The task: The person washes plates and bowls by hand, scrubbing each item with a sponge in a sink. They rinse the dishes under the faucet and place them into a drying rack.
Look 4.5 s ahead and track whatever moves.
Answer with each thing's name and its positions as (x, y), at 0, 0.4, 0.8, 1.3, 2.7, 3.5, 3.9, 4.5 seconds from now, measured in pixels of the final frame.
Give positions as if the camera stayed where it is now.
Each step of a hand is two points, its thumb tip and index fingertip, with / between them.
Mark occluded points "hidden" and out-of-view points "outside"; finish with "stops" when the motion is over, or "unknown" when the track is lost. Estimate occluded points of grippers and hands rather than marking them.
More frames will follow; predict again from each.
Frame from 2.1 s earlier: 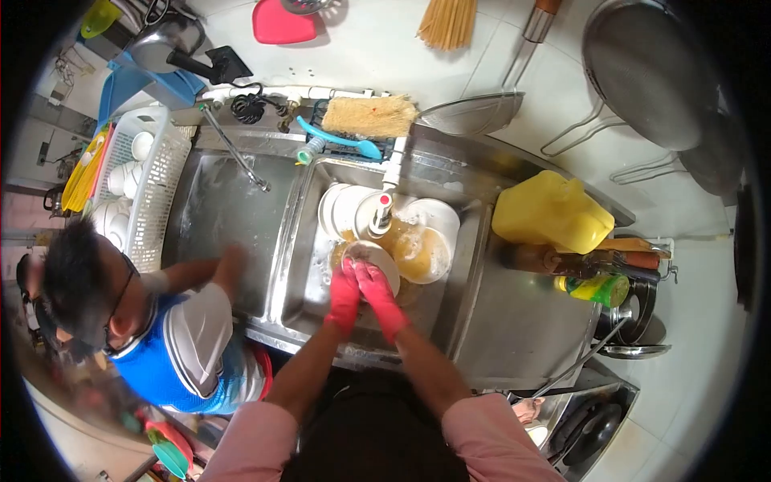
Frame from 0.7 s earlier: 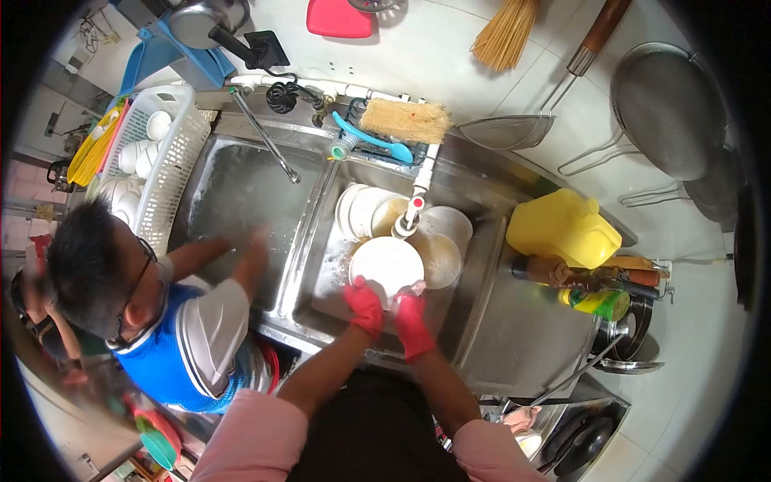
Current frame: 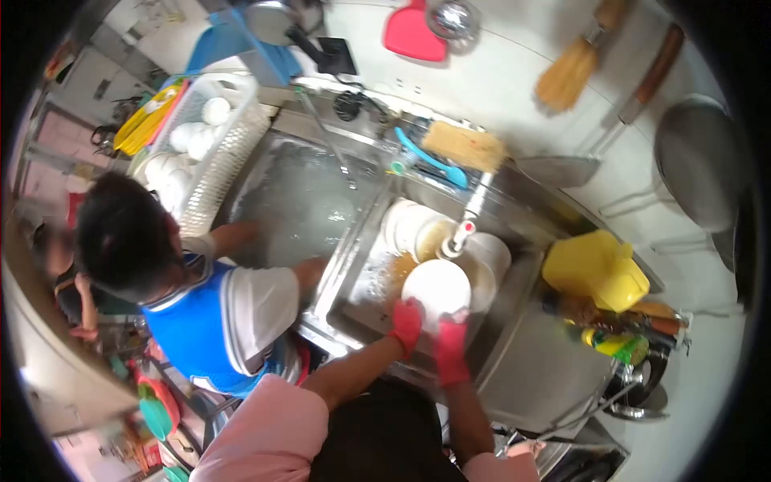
pink soapy scrubbing cloth: (454, 317) (450, 316) (446, 314) (447, 312) (462, 333) (412, 299) (417, 284) (409, 315)
small white plate: (436, 294) (440, 316) (420, 303) (361, 233) (300, 173) stops
small white plate: hidden hidden hidden hidden (396, 230) (413, 287) (413, 285) (419, 298)
left hand: (411, 293)/(409, 298) (423, 304)/(417, 310) (406, 308)/(405, 318) (347, 252)/(351, 250) (396, 244)/(391, 237) (401, 282)/(395, 275) (413, 285)/(411, 280) (406, 280)/(404, 283)
right hand: (451, 313)/(446, 318) (478, 294)/(460, 282) (431, 314)/(439, 295) (443, 306)/(438, 296) (478, 324)/(466, 319) (408, 301)/(409, 291) (416, 289)/(418, 283) (413, 311)/(417, 304)

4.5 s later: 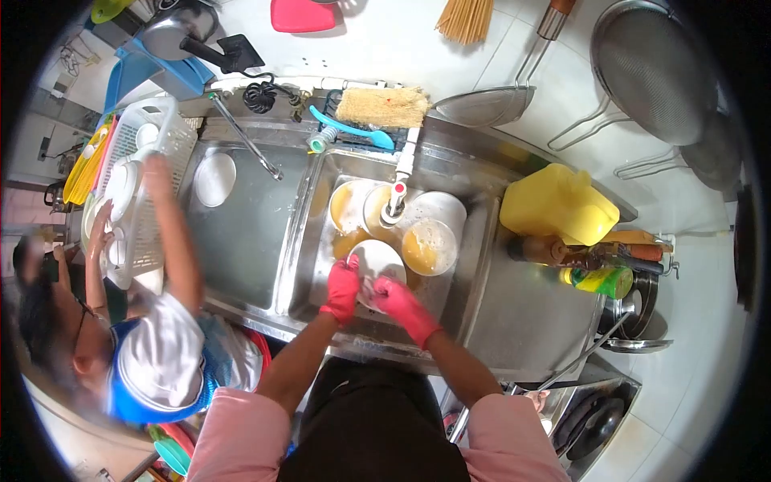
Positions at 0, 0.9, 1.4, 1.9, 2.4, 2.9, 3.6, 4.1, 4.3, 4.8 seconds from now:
pink soapy scrubbing cloth: (371, 292) (410, 270) (415, 277) (407, 285) (397, 294) (419, 274) (406, 297) (415, 303) (427, 297) (431, 307)
small white plate: (376, 272) (380, 266) (389, 265) (403, 258) (381, 259) (382, 259) (294, 197) (250, 190) stops
left hand: (358, 257)/(358, 260) (354, 265)/(357, 263) (363, 258)/(363, 259) (383, 266)/(382, 273) (366, 271)/(366, 278) (351, 259)/(352, 267) (282, 217)/(297, 219) (288, 185)/(304, 182) (344, 233)/(345, 235) (341, 251)/(335, 249)
right hand: (374, 286)/(376, 278) (404, 274)/(405, 265) (404, 284)/(401, 278) (397, 268)/(394, 256) (395, 274)/(388, 262) (402, 271)/(418, 257) (411, 284)/(408, 282) (419, 292)/(417, 288) (431, 287)/(427, 285) (434, 299)/(430, 298)

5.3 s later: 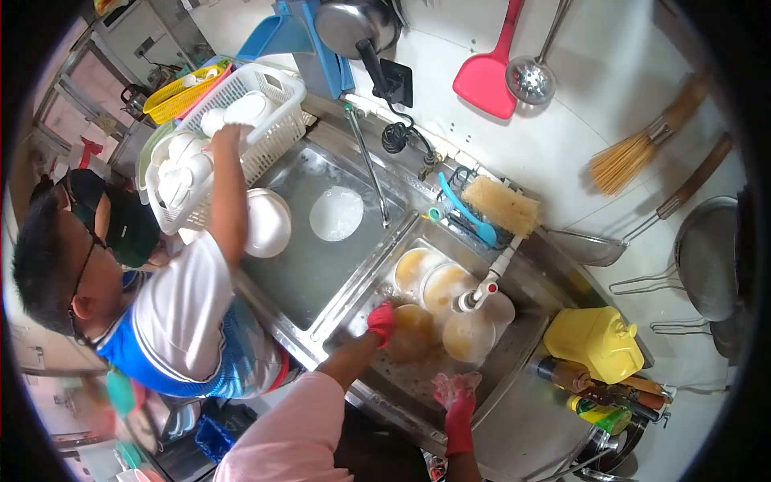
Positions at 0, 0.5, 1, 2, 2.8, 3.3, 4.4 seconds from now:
pink soapy scrubbing cloth: (455, 387) (442, 347) (417, 342) (431, 331) (445, 373) (458, 368) (424, 373)
small white plate: (408, 331) (393, 319) (407, 325) (417, 357) (429, 340) (431, 345) (415, 330)
left hand: (394, 313)/(390, 306) (389, 317)/(381, 308) (397, 313)/(394, 310) (428, 340)/(429, 335) (409, 331)/(403, 325) (414, 330)/(409, 329) (400, 341)/(403, 344)
right hand: (461, 379)/(456, 377) (440, 343)/(433, 341) (414, 344)/(413, 340) (426, 343)/(426, 326) (436, 370)/(434, 372) (460, 364)/(450, 359) (432, 365)/(426, 354)

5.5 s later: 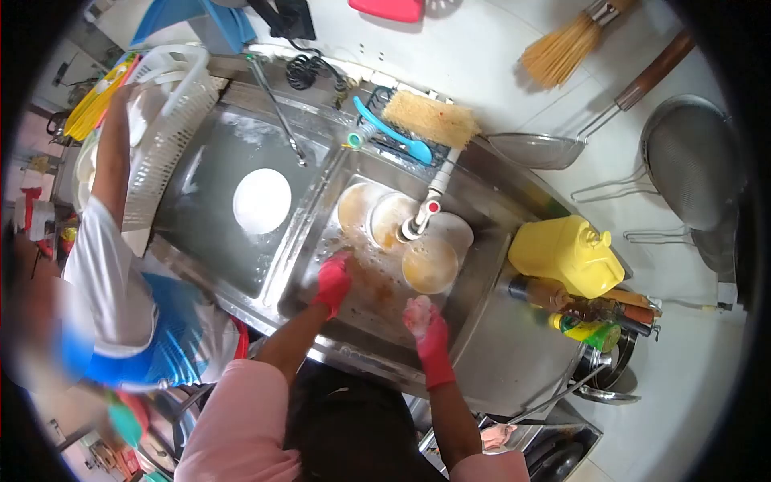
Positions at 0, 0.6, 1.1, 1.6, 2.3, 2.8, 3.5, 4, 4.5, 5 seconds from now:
pink soapy scrubbing cloth: (418, 315) (418, 321) (397, 289) (400, 277) (383, 276) (395, 307) (409, 303) (402, 301) (395, 299) (387, 297)
small white plate: hidden hidden (375, 283) (387, 299) (383, 313) (383, 274) (390, 278) (405, 282) (376, 277) (318, 201)
left hand: (341, 263)/(343, 247) (347, 259)/(340, 254) (352, 281)/(349, 277) (364, 276)/(362, 273) (378, 281)/(379, 275) (352, 274)/(348, 271) (358, 275)/(349, 275) (382, 286)/(379, 291) (364, 289)/(370, 294) (308, 230)/(317, 232)
right hand: (433, 305)/(420, 299) (431, 311)/(417, 307) (397, 278)/(395, 271) (385, 278)/(386, 269) (382, 279)/(380, 264) (395, 302)/(394, 304) (401, 305)/(401, 304) (413, 288)/(401, 276) (383, 290)/(382, 279) (407, 286)/(393, 275)

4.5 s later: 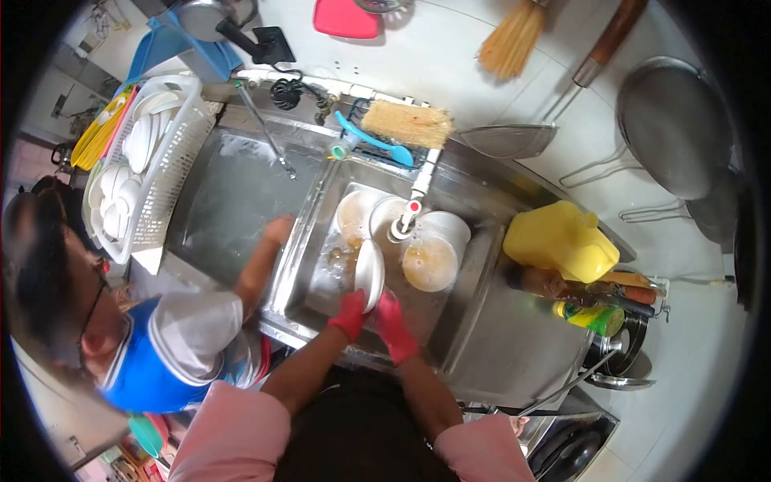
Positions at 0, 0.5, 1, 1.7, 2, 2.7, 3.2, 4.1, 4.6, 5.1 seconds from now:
pink soapy scrubbing cloth: (392, 297) (384, 295) (397, 303) (418, 321) (417, 316) (370, 274) (378, 269) (399, 250) (391, 258) (415, 292)
small white plate: (369, 276) (309, 211) (275, 198) (275, 198) (275, 198) (275, 198) hidden hidden hidden hidden
small white plate: hidden hidden hidden hidden hidden (361, 280) (376, 294) (377, 302) (378, 305) (380, 296)
left hand: (365, 290)/(371, 294) (306, 238)/(315, 239) (294, 196)/(306, 193) (352, 262)/(345, 262) (356, 261)/(353, 259) (348, 280)/(345, 273) (363, 278)/(361, 272) (370, 274)/(369, 271) (376, 277)/(374, 272) (358, 272)/(358, 273)
right hand: (381, 289)/(380, 279) (402, 283)/(389, 273) (412, 291)/(402, 281) (433, 305)/(420, 307) (433, 302)/(420, 302) (378, 268)/(373, 258) (378, 272)/(378, 265) (393, 250)/(396, 246) (387, 277)/(384, 255) (405, 296)/(406, 284)

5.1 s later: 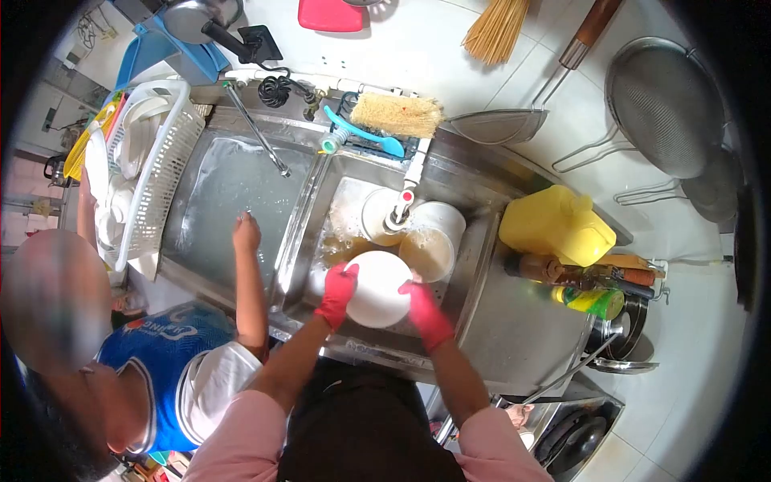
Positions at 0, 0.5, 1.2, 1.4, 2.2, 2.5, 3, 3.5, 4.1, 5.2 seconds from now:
pink soapy scrubbing cloth: (412, 283) (406, 291) (428, 251) (421, 259) (393, 292) (395, 304) (399, 304) (419, 312) (415, 313) (376, 292)
small white plate: (377, 289) (381, 269) (404, 291) (396, 271) (326, 243) (270, 190) (261, 180) (261, 180) hidden hidden
small white plate: hidden hidden hidden hidden hidden hidden hidden hidden (348, 226) (369, 268)
left hand: (354, 266)/(354, 267) (358, 260)/(355, 260) (381, 279)/(379, 285) (376, 276)/(376, 284) (313, 265)/(319, 267) (274, 217)/(280, 216) (302, 206)/(304, 201) (343, 223)/(340, 223) (340, 247)/(332, 241) (349, 256)/(346, 250)
right hand: (403, 288)/(403, 276) (401, 291)/(402, 281) (435, 265)/(418, 254) (403, 283)/(388, 274) (412, 282)/(392, 277) (413, 290)/(395, 287) (419, 290)/(406, 285) (424, 304)/(429, 293) (432, 299)/(427, 295) (367, 293)/(371, 288)

